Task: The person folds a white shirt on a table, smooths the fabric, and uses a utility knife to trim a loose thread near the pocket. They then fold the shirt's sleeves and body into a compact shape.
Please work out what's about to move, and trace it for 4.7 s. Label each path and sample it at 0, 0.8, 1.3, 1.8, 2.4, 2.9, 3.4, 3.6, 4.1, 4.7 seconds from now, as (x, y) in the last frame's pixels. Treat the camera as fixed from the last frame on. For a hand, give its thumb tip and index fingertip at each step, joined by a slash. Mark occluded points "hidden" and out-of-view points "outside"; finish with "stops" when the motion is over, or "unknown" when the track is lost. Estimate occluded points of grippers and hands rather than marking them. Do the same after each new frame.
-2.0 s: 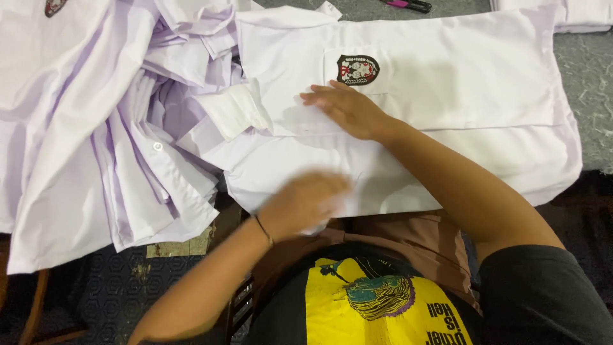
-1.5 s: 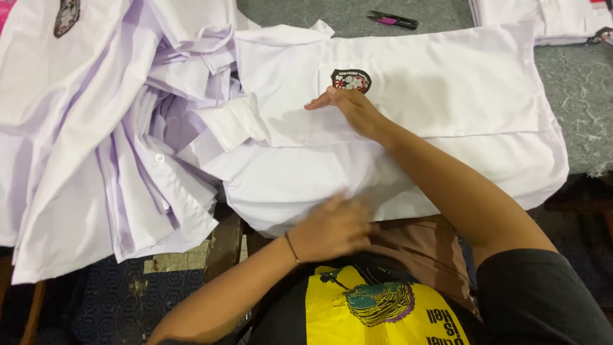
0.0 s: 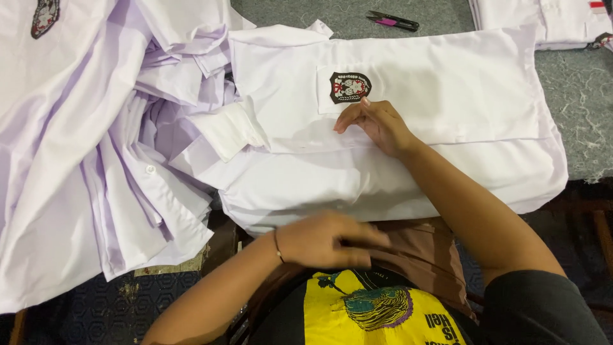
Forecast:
white short-sleeved shirt with pocket badge: (385, 140) (385, 140) (385, 140) (385, 140) (385, 140) (388, 150) (385, 142) (383, 143) (381, 143) (375, 129)
left hand: (369, 254)/(384, 230) (369, 266)/(381, 246) (313, 131)/(312, 100) (285, 97)/(235, 77) (314, 137)/(299, 116) (309, 133)/(299, 109) (306, 132)/(299, 105) stops
right hand: (365, 99)/(341, 128) (350, 113)/(342, 130) (347, 120)/(338, 112) (346, 120)/(338, 121) (299, 109)/(287, 106) (322, 15)/(331, 29) outside outside outside (260, 45)/(244, 39)

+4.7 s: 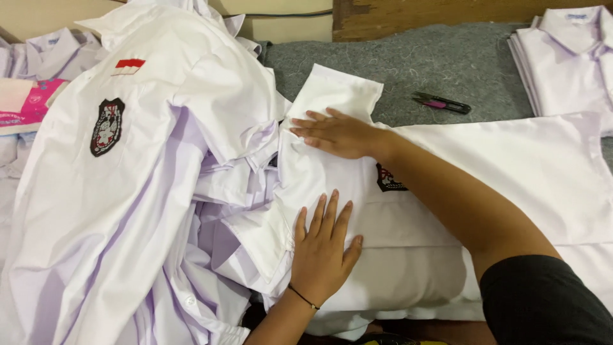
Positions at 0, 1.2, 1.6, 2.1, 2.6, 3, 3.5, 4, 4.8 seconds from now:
white short-sleeved shirt with pocket badge: (433, 234) (437, 246) (441, 255) (440, 252) (441, 248) (440, 246) (437, 250) (434, 248) (433, 243)
left hand: (359, 237)/(350, 203) (326, 284)/(330, 275) (287, 269)/(280, 241) (300, 262)/(289, 241) (297, 249)/(285, 230) (302, 244)/(283, 223) (297, 250)/(283, 222) (298, 252)/(291, 233) (301, 241)/(286, 218)
right hand: (308, 140)/(290, 129) (322, 244)/(316, 238) (297, 243)/(303, 236) (309, 235)/(309, 228) (310, 239)/(311, 234) (309, 245)/(309, 241) (309, 247)/(308, 243) (310, 251)/(310, 249) (308, 240)/(306, 240)

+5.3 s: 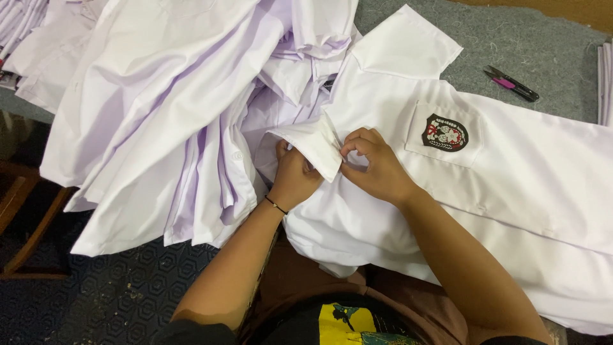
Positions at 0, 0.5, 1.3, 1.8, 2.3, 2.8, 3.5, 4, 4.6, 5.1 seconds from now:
left hand: (327, 166)/(321, 146) (328, 163)/(325, 152) (329, 168)/(345, 148) (319, 156)/(332, 150) (328, 155)/(339, 151) (329, 156)/(338, 153) (330, 154)/(333, 156) (327, 151)/(328, 154) (327, 157)/(329, 161) (308, 141)/(311, 153)
right hand: (340, 165)/(344, 157) (338, 164)/(343, 155) (345, 159)/(345, 163) (350, 154)/(347, 158) (351, 152)/(346, 157) (349, 155)/(346, 159) (344, 162)/(346, 148) (343, 160)/(344, 151) (338, 165)/(340, 157) (344, 169)/(343, 153)

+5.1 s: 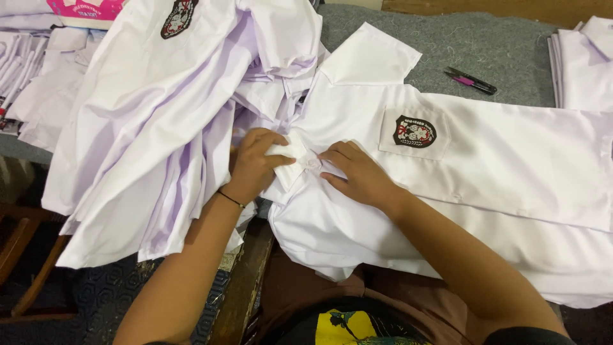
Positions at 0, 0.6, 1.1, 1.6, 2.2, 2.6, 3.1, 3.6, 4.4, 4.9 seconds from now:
left hand: (285, 151)/(290, 162) (285, 167)/(295, 177) (276, 158)/(286, 166) (285, 172)/(298, 163) (357, 171)/(360, 167) (359, 171)/(359, 167) (356, 174)/(355, 172) (355, 179)/(356, 173) (355, 180)/(354, 175) (355, 174)/(355, 175)
right hand: (322, 173)/(319, 158) (372, 180)/(369, 179) (375, 182)/(376, 184) (396, 177)/(392, 179) (365, 182)/(365, 174) (360, 182)/(363, 178) (361, 184)/(362, 179) stops

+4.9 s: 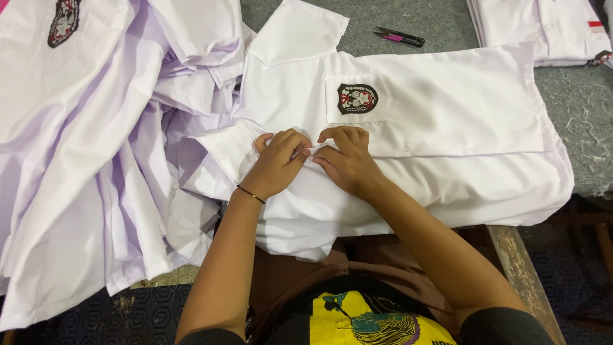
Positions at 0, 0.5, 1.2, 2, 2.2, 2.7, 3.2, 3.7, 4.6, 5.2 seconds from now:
left hand: (308, 152)/(308, 153) (308, 164)/(308, 151) (310, 155)/(310, 155) (316, 157)/(312, 161) (311, 157)/(308, 160) (290, 163)/(291, 164) (271, 164)/(275, 161) (354, 162)/(357, 149) (366, 150)/(359, 148) (361, 152)/(362, 148)
right hand: (317, 158)/(320, 157) (318, 157)/(321, 157) (318, 156)/(321, 154) (322, 153)/(326, 156) (324, 155)/(325, 158) (353, 154)/(352, 158) (430, 150)/(424, 151) (454, 141)/(448, 126) (368, 155)/(367, 149) (365, 158)/(370, 154)

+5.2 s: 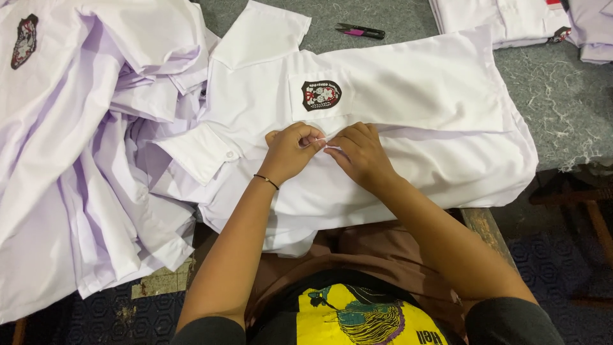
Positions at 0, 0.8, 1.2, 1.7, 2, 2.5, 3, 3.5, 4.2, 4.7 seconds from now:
left hand: (322, 144)/(324, 140) (324, 149)/(323, 145) (322, 152)/(319, 151) (321, 151)/(320, 154) (306, 161)/(308, 156) (323, 146)/(326, 139) (330, 144)/(335, 135) (341, 146)/(346, 130) (382, 130)/(376, 128) (375, 129)/(376, 130)
right hand: (327, 149)/(330, 146) (327, 147)/(329, 140) (331, 147)/(337, 148) (335, 148)/(336, 148) (368, 143)/(368, 133) (420, 135)/(416, 131) (424, 132)/(423, 130) (428, 125)/(429, 123) (390, 142)/(393, 131) (385, 144)/(386, 139)

